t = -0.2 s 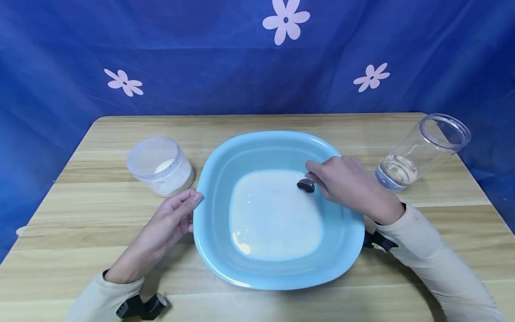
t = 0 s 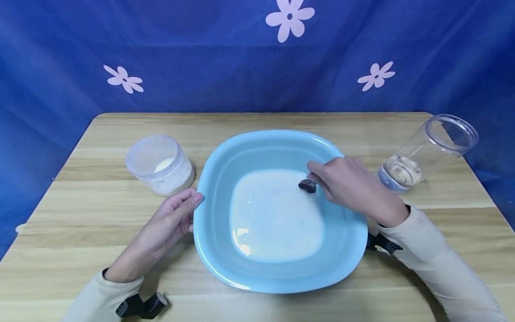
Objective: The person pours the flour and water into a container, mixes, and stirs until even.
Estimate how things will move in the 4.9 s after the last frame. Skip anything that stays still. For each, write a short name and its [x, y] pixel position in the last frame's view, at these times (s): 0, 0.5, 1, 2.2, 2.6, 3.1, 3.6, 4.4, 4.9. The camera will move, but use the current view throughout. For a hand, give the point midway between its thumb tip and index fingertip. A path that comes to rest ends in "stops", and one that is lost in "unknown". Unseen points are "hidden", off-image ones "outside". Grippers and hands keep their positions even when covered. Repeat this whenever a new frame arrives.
dark long-handled spoon: [310, 184] [308, 188] [300, 198] [306, 189] [303, 181] [305, 178] [302, 188] [306, 173] [297, 191]
right hand: [300, 181] [304, 180] [298, 191] [308, 189] [309, 180] [315, 175] [308, 190] [317, 176] [303, 190]

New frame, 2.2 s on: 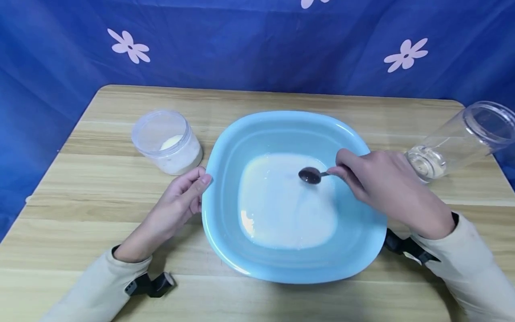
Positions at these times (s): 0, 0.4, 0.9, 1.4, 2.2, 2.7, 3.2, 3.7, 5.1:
dark long-handled spoon: [320, 174] [316, 166] [318, 163] [315, 173] [320, 158] [309, 176] [306, 177] [304, 211] [318, 175]
right hand: [322, 174] [323, 165] [330, 160] [320, 176] [332, 161] [316, 176] [311, 177] [311, 197] [325, 169]

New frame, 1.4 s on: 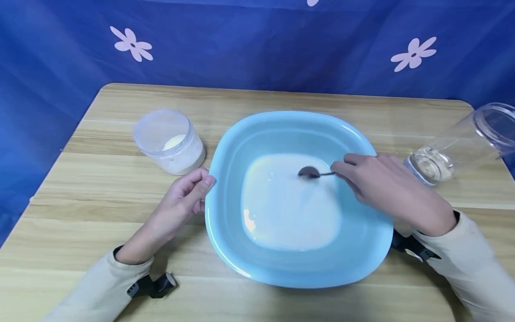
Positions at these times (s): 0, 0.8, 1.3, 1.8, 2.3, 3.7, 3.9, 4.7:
dark long-handled spoon: [319, 174] [325, 159] [314, 177] [311, 179] [309, 214] [324, 176] [325, 156] [305, 180]
left hand: [198, 186] [197, 184] [199, 183] [197, 182] [195, 180] [194, 182] [186, 186] [187, 189]
right hand: [325, 178] [337, 162] [321, 177] [317, 179] [316, 200] [331, 171] [333, 156] [311, 182]

